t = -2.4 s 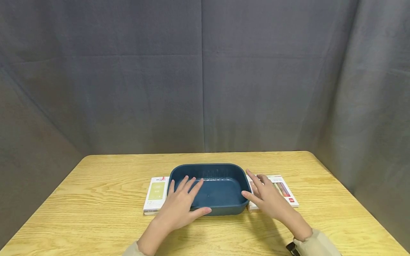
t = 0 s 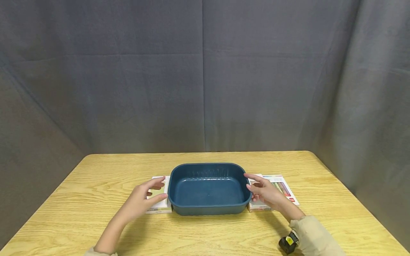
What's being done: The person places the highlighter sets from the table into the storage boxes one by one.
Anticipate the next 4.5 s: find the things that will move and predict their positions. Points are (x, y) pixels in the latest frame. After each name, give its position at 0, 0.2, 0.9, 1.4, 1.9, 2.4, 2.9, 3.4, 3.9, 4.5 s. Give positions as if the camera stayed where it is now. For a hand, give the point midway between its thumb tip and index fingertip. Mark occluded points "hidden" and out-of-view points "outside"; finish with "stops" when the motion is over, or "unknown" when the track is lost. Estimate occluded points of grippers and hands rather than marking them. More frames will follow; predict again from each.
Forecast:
left hand: (170, 183) (167, 182) (160, 189) (158, 192) (154, 194) (160, 197) (159, 195) (154, 189) stops

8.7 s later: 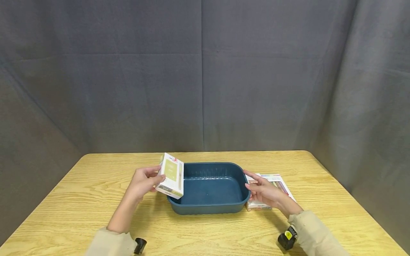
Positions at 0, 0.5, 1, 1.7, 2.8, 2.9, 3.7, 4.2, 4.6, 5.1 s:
white highlighter box with green panel: (170, 176) (175, 176) (179, 178) (184, 181) (186, 184) (187, 184) (190, 185) (190, 189) stops
left hand: (166, 169) (171, 170) (176, 172) (181, 175) (185, 179) (186, 181) (187, 187) (187, 183) (187, 176) (185, 177)

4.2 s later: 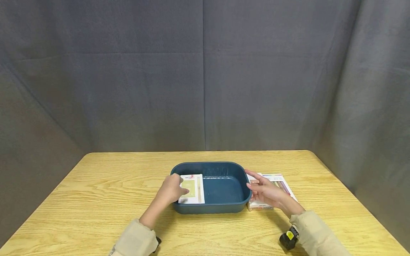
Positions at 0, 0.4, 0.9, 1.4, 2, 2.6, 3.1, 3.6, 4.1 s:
left hand: (188, 182) (188, 175) (186, 176) (182, 178) (179, 180) stops
right hand: (244, 175) (244, 174) (245, 174) (249, 173) (255, 174) (265, 172) (274, 174) (281, 175) (285, 177)

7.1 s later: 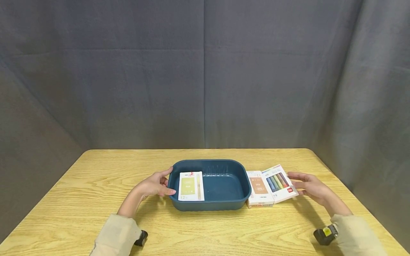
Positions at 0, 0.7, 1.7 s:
white highlighter box with multicolored pens: (279, 184) (279, 183) (284, 177)

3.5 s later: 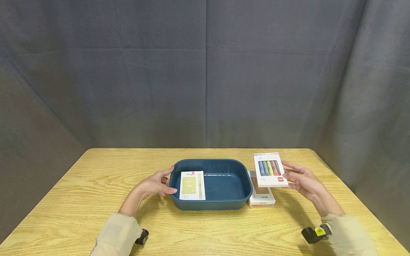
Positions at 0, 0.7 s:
white highlighter box with multicolored pens: (270, 170) (258, 172)
right hand: (278, 166) (265, 168)

